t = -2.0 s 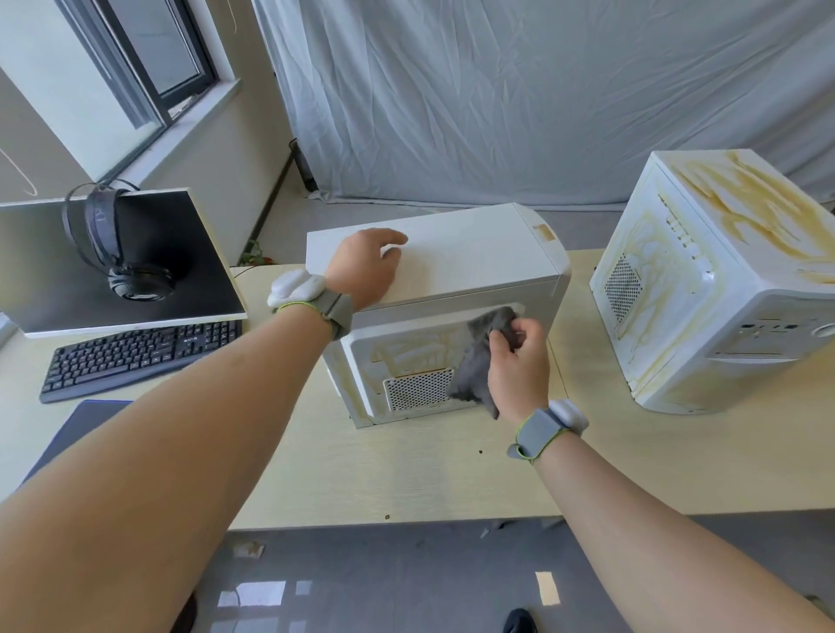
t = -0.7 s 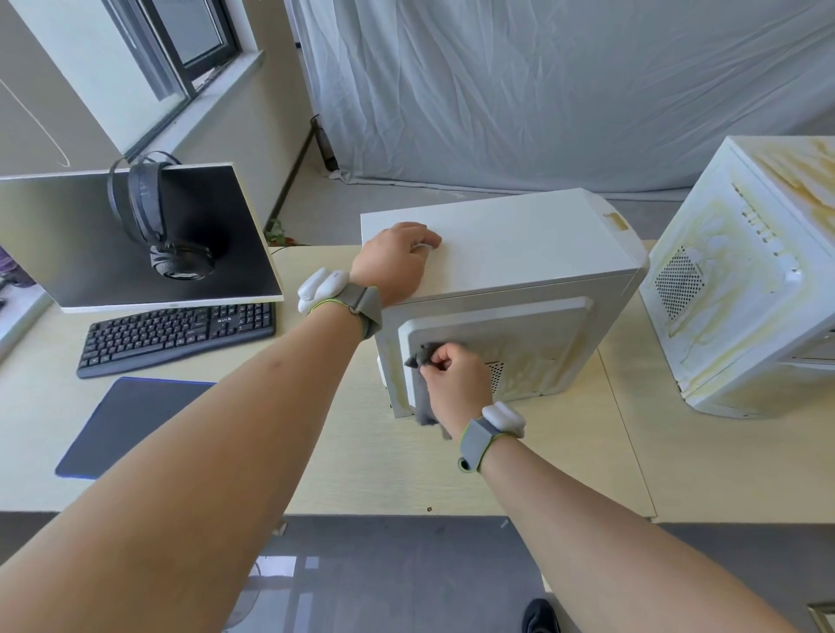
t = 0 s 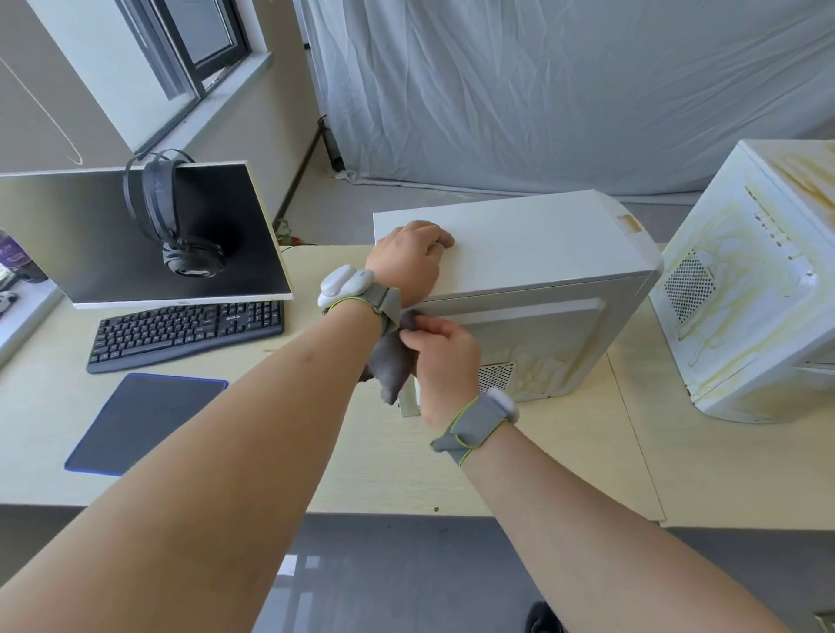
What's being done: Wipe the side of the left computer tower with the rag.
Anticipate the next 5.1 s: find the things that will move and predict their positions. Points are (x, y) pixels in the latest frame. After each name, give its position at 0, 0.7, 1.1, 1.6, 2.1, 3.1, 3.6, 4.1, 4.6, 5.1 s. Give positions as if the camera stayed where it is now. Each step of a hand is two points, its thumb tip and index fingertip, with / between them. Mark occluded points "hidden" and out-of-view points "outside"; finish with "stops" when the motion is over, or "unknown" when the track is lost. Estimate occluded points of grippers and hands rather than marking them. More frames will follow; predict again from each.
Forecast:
dark gray rag: (393, 358) (439, 386) (451, 388) (481, 390) (479, 396) (480, 376) (553, 347) (515, 395) (509, 371) (598, 351)
left hand: (433, 241)/(450, 242) (431, 244)/(450, 240) (431, 242)/(449, 238) (430, 244)/(449, 240) (430, 243)/(449, 240) (437, 244)/(451, 240) (509, 244)/(497, 226) (523, 245)/(497, 224) stops
right hand: (401, 339)/(403, 323) (442, 371)/(452, 365) (459, 367)/(474, 367) (490, 369)/(499, 373) (490, 375)/(495, 381) (497, 364)/(504, 360) (563, 326)/(576, 328) (536, 379)/(538, 371) (523, 360)/(530, 350) (603, 332)/(613, 331)

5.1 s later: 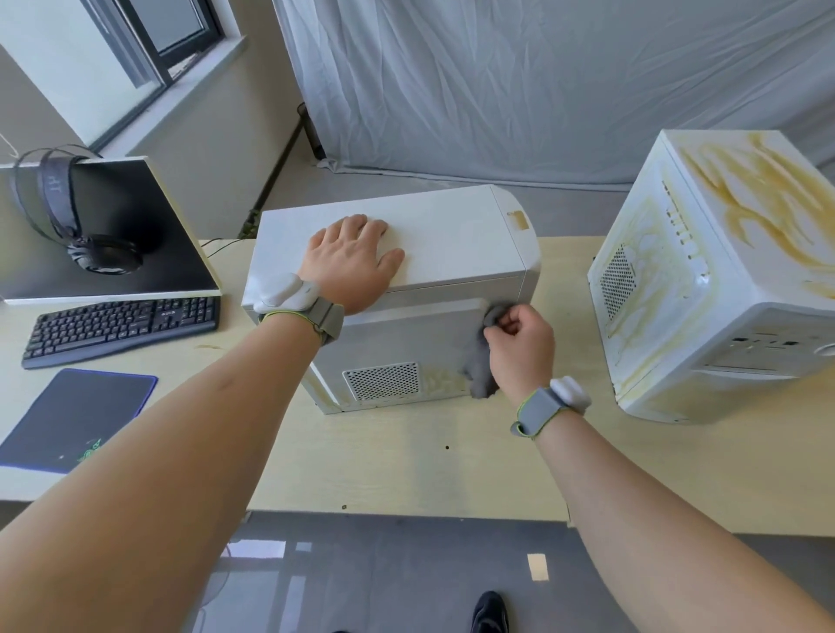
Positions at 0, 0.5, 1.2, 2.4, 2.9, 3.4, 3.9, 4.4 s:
dark gray rag: (484, 352) (480, 413) (479, 395) (509, 342) (503, 396) (477, 391) (437, 410) (452, 390)
left hand: (396, 246)/(383, 224) (394, 240)/(383, 229) (417, 239)/(400, 221) stops
right hand: (493, 333)/(497, 332) (494, 393)/(495, 396) (487, 386)/(487, 379) (533, 347)/(519, 338) (515, 389)/(508, 391) (459, 398)/(476, 394) (449, 406)/(441, 406) (452, 391)/(450, 384)

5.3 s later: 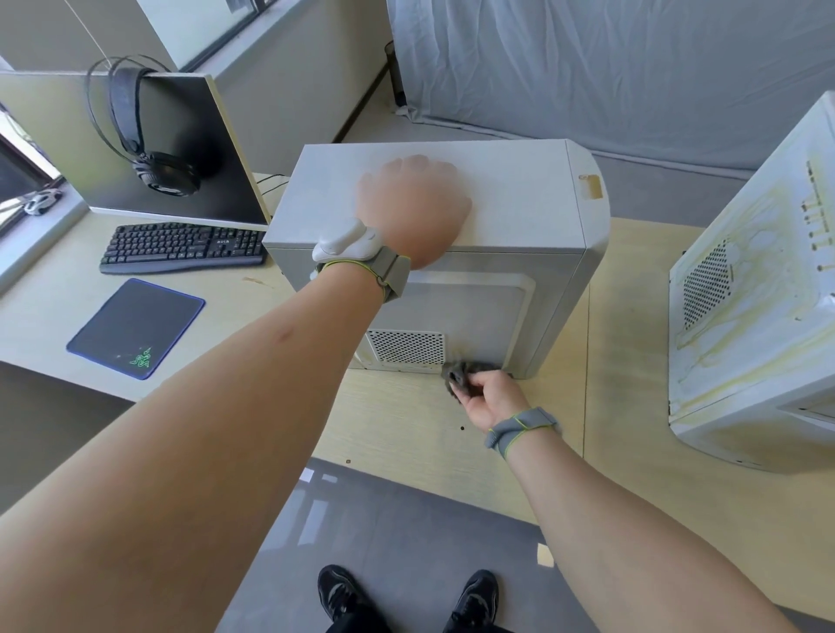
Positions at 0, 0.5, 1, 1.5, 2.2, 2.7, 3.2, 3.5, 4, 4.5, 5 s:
dark gray rag: (462, 377) (474, 330) (520, 388) (524, 335) (453, 378) (457, 322) (444, 377) (423, 356) (421, 372) (412, 332) (366, 353)
left hand: (462, 194)/(451, 173) (465, 195)/(453, 174) (462, 196)/(451, 173) (461, 192)/(448, 172) (457, 194)/(445, 174) (458, 190)/(444, 172) (376, 183)/(386, 166) stops
right hand: (464, 383)/(463, 367) (488, 346)/(489, 324) (521, 404)/(521, 383) (527, 337)/(531, 319) (448, 387)/(450, 372) (457, 339)/(465, 317) (436, 388)/(443, 374) (415, 362)/(416, 350) (409, 374)/(416, 372) (403, 342)/(408, 326) (364, 354)/(368, 341)

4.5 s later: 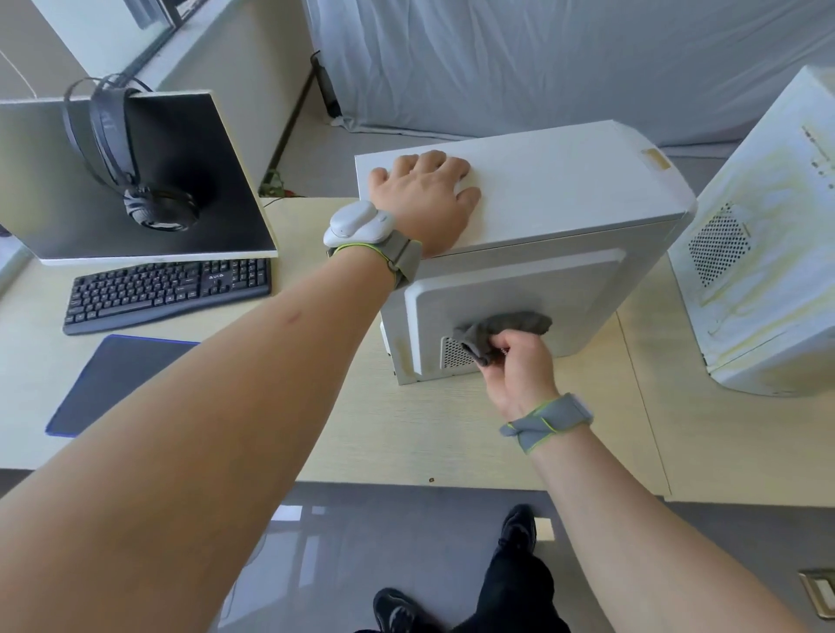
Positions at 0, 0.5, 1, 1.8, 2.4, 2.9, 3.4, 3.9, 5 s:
dark gray rag: (493, 333) (434, 364) (440, 393) (436, 326) (416, 414) (398, 400) (383, 379) (394, 323) (425, 402)
right hand: (484, 344)/(489, 328) (432, 366)/(433, 352) (438, 401)/(440, 386) (446, 330)/(447, 312) (430, 431)/(419, 417) (397, 392)/(401, 388) (383, 373)/(383, 364) (391, 318)/(390, 303) (425, 404)/(428, 386)

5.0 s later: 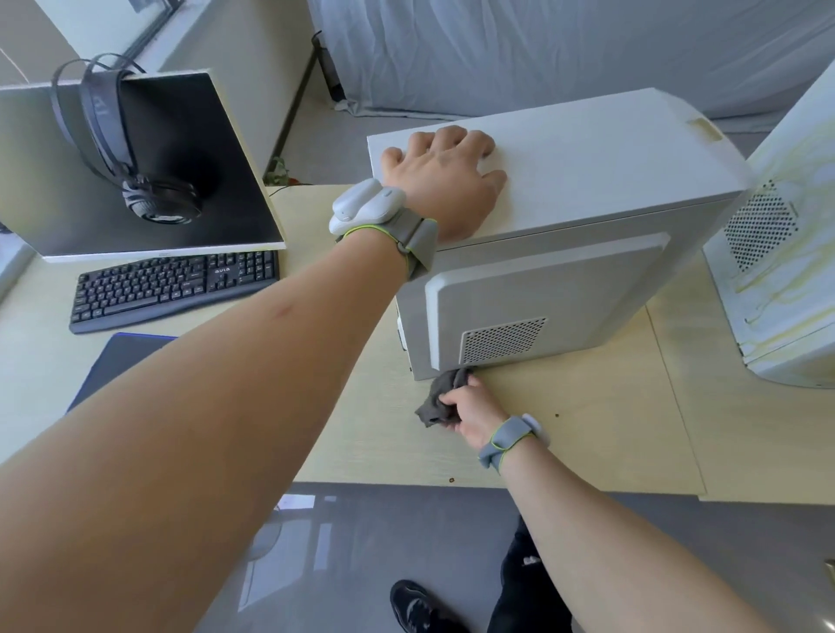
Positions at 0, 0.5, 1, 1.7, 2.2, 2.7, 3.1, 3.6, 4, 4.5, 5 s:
dark gray rag: (442, 398) (515, 368) (547, 358) (514, 339) (551, 318) (555, 357) (568, 359) (657, 264) (692, 188) (496, 178) (597, 130)
left hand: (493, 167)/(488, 147) (493, 168)/(487, 148) (495, 169)/(488, 149) (494, 163)/(493, 149) (493, 166)/(502, 158) (490, 166)/(501, 152) (498, 174)/(502, 156) (493, 171)/(497, 150) (480, 176)/(482, 153) (471, 127)/(452, 129) (504, 173)/(491, 165)
right hand: (443, 401)/(445, 382) (503, 372)/(516, 363) (526, 366)/(540, 354) (506, 350)/(527, 336) (543, 324)/(562, 307) (542, 364)/(538, 361) (571, 365)/(572, 352) (661, 270)/(690, 265) (680, 228)/(695, 219) (506, 179)/(501, 178) (597, 97)/(604, 110)

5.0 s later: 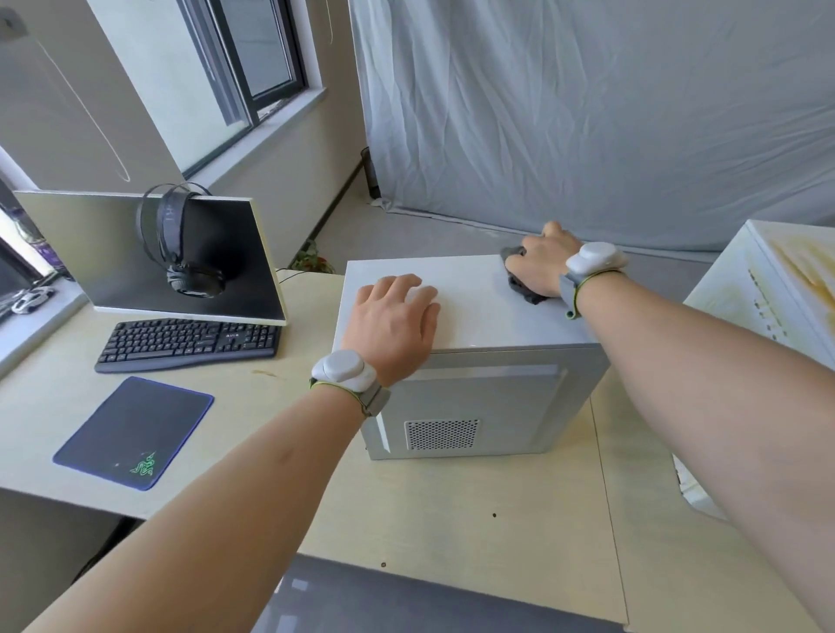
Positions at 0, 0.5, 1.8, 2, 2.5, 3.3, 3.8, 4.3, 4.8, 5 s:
dark gray rag: (521, 275) (537, 351) (556, 295) (538, 238) (536, 235) (614, 371) (418, 344) (493, 322) (529, 358) (566, 360)
white computer tower with a clean top: (472, 352) (468, 363) (454, 346) (452, 344) (457, 346) (454, 361) stops
left hand: (429, 305)/(427, 296) (390, 254)/(363, 253) (439, 277)/(403, 275) (433, 315)/(392, 311) (426, 316)/(396, 311) (398, 278)/(409, 268) (390, 284)/(393, 287) (393, 286)/(392, 289) (392, 286)/(387, 300) (412, 300)/(422, 275)
right hand: (515, 255)/(530, 261) (531, 311)/(561, 325) (547, 250)/(556, 262) (534, 214)/(546, 220) (549, 238)/(551, 243) (595, 323)/(596, 340) (434, 355)/(420, 330) (478, 327)/(473, 283) (528, 372)/(516, 350) (559, 368)/(546, 355)

